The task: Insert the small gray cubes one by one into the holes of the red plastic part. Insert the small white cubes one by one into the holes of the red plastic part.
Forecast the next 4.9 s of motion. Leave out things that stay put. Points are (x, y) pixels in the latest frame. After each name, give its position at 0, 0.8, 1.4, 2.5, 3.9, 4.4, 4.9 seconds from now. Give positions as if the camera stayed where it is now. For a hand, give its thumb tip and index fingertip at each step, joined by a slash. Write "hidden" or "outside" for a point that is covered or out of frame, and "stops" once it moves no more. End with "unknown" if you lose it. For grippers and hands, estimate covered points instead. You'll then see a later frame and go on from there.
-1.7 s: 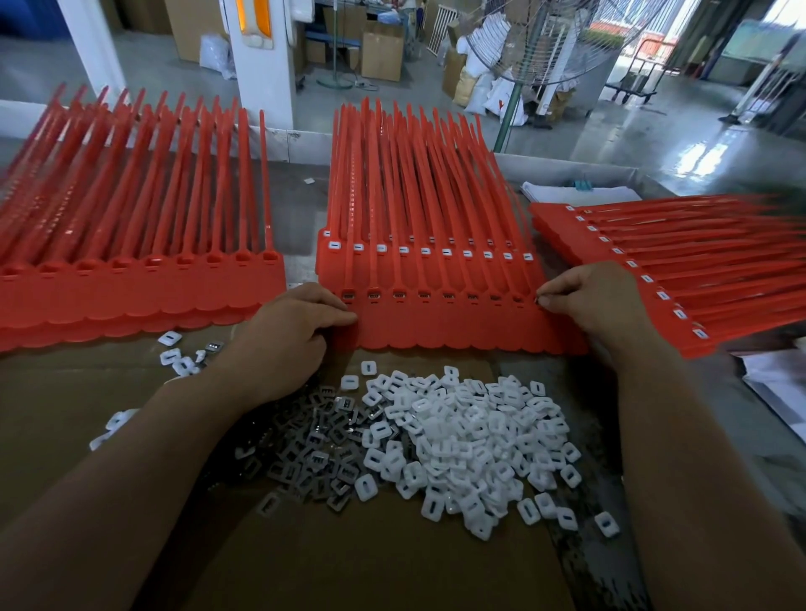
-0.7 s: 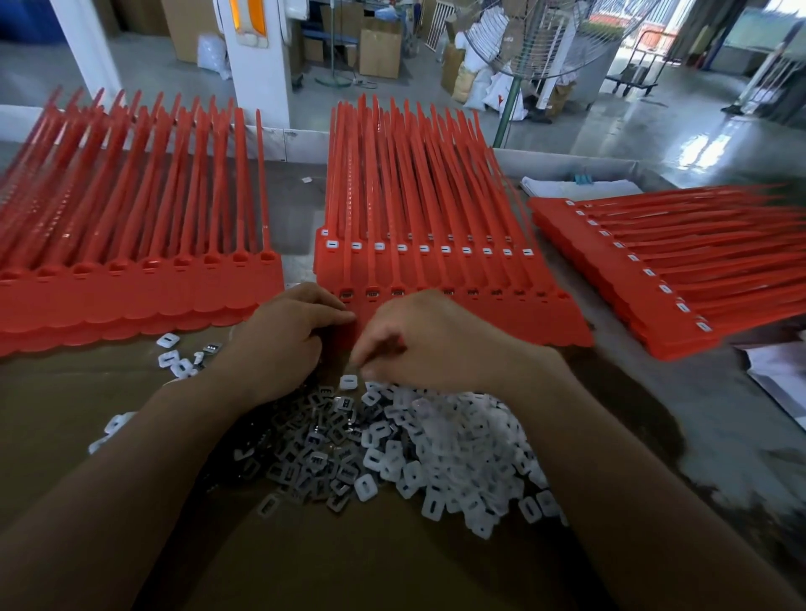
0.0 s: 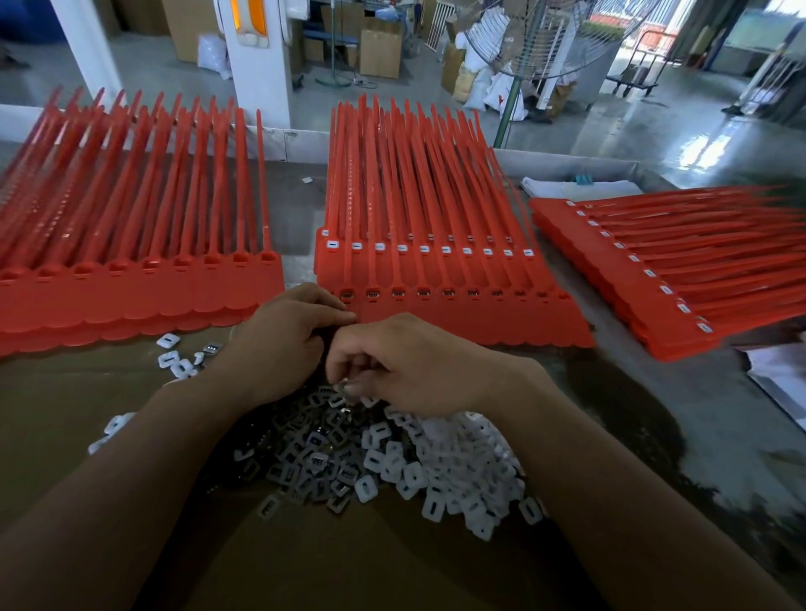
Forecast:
small gray metal insert: hidden (342, 413) (485, 285) (560, 298) hidden (562, 297) (562, 297)
left hand: (325, 327)/(358, 308) (311, 331)/(356, 308) stops
right hand: (338, 382)/(330, 385) (338, 409)/(330, 396) (476, 285)/(486, 278) (563, 293)/(558, 299) (511, 259)/(503, 264) (355, 365)/(348, 355) (361, 362)/(359, 358)

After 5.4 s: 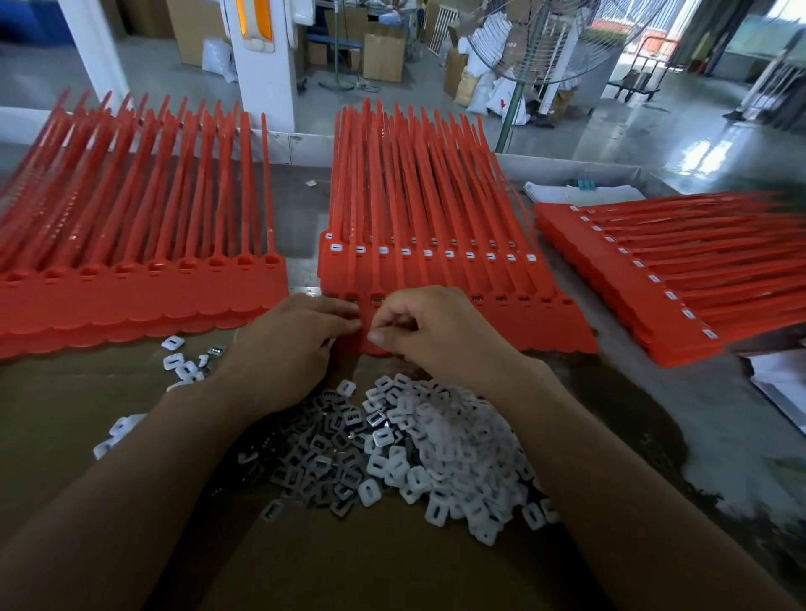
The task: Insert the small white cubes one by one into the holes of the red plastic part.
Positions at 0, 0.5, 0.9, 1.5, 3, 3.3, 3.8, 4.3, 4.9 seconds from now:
small white slotted cube: (374, 336) (391, 318) (388, 317) (356, 301) stops
small white slotted cube: hidden hidden hidden hidden hidden hidden (383, 384) (384, 382) (394, 351)
left hand: (325, 327)/(365, 310) (323, 334)/(366, 323) (310, 342)/(353, 326) (312, 338)/(356, 324) (311, 343)/(352, 331) (313, 340)/(357, 325) (319, 336)/(361, 320) stops
right hand: (364, 332)/(364, 337) (385, 312)/(381, 311) (381, 309)/(377, 311) (356, 292)/(342, 296) (347, 301)/(349, 293) (354, 307)/(347, 293) (374, 393)/(362, 379) (374, 378)/(361, 376) (387, 349)/(389, 350)

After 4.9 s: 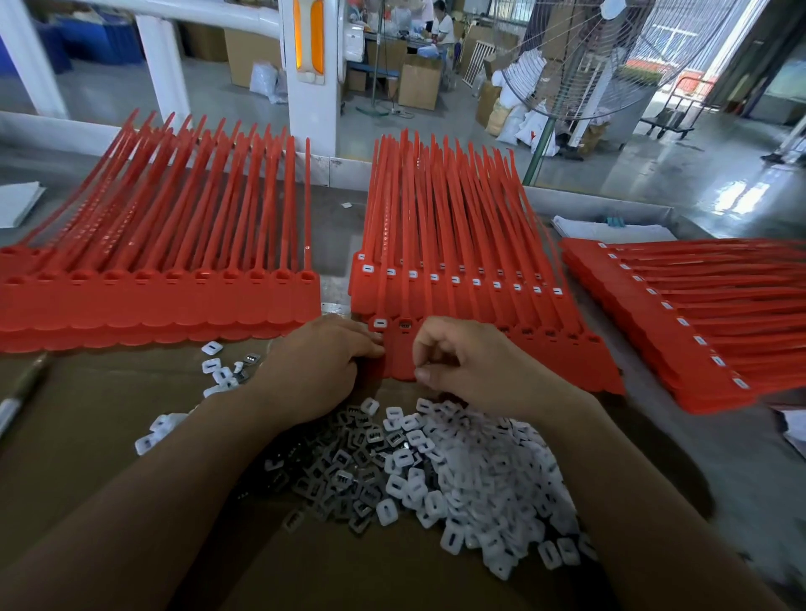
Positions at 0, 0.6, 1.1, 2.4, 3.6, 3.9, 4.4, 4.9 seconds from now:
small white slotted cube: (419, 373) (421, 348) (402, 325) stops
small white slotted cube: hidden hidden hidden hidden (426, 406) (431, 380) (446, 347) (441, 320)
right hand: (412, 370)/(415, 371) (410, 349)/(404, 345) (399, 315)/(393, 314) (393, 326)/(401, 319) (417, 402)/(420, 402) (421, 382)/(425, 378) (434, 358)/(426, 344) (438, 311)/(432, 309)

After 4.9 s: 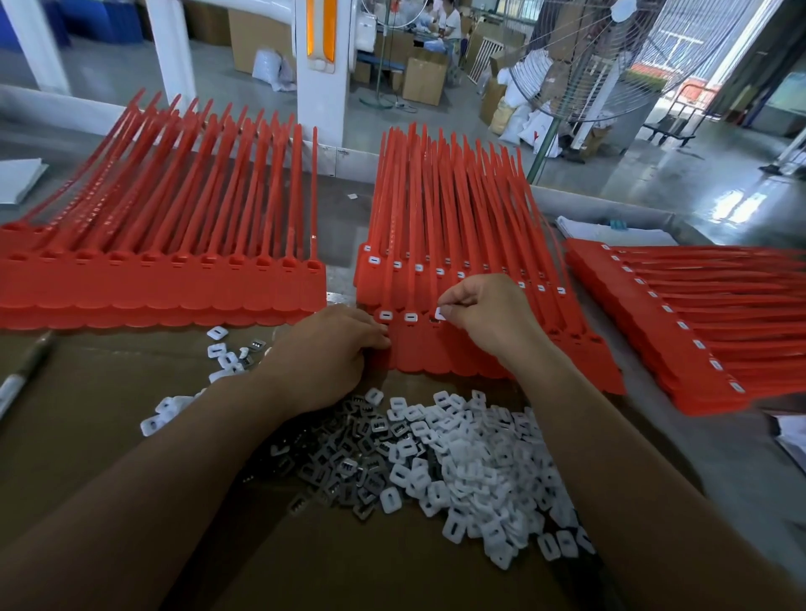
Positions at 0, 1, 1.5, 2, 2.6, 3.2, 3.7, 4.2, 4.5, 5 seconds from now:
small white slotted cube: hidden hidden hidden hidden hidden (466, 400) (459, 331) (456, 322) stops
right hand: (439, 304)/(433, 302) (424, 313)/(421, 316) (422, 316)/(430, 304) (418, 315)/(422, 311) (458, 374)/(465, 374) (456, 388)/(456, 401) (459, 326)/(461, 329) (454, 316)/(453, 320) (453, 316)/(449, 320) (451, 325)/(451, 321)

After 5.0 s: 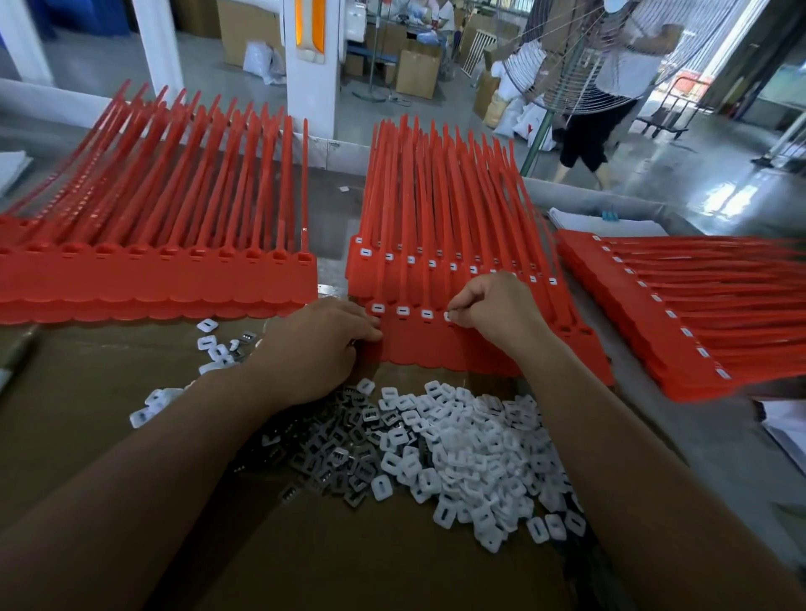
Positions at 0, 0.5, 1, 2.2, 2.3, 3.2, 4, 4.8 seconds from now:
small white slotted cube: hidden hidden hidden (494, 384) (495, 373) (474, 317) stops
right hand: (447, 318)/(446, 313) (443, 314)/(445, 304) (458, 309)/(451, 301) (482, 369)/(476, 381) (483, 359)/(480, 370) (469, 312)/(466, 314) (464, 324)/(464, 307) (465, 321)/(467, 312)

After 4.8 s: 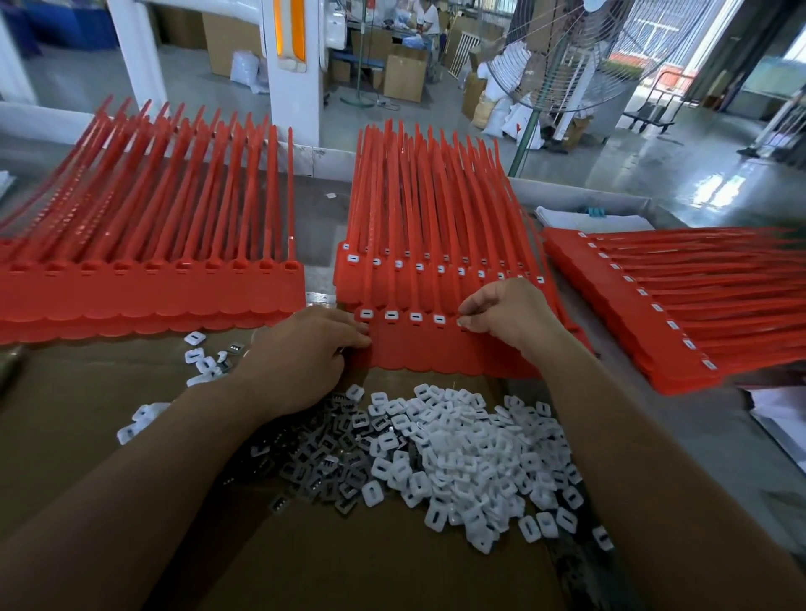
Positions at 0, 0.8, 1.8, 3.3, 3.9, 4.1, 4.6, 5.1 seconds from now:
right hand: (455, 323)/(456, 313) (467, 330)/(455, 314) (475, 336)/(484, 329) (476, 320)/(481, 318) (473, 324)/(487, 312) (475, 322)/(491, 318) (487, 324)/(486, 318) (472, 397)/(466, 381)

